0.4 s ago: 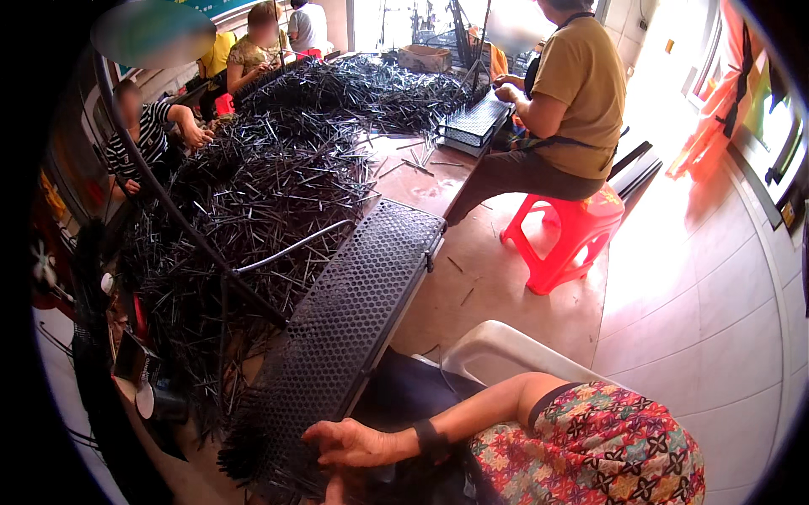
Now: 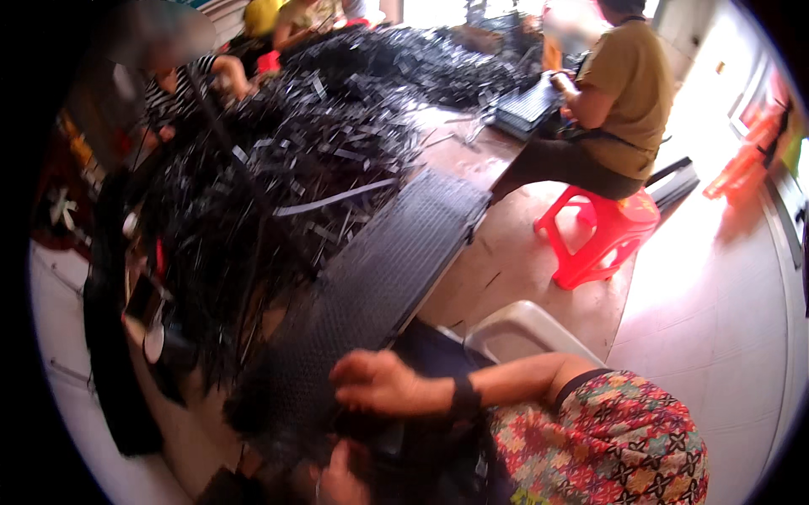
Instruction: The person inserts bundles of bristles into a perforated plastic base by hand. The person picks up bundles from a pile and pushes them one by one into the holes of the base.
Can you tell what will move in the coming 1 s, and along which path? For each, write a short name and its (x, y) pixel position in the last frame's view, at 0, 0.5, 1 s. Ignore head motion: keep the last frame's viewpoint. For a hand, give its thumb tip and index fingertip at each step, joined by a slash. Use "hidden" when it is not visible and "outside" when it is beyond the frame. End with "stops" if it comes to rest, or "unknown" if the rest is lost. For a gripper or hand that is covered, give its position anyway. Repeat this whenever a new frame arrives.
bunch of black bristle sticks: (331, 460) (339, 446) (341, 441)
right hand: (343, 395)/(337, 377) (303, 313)/(297, 296) (277, 332)/(270, 326)

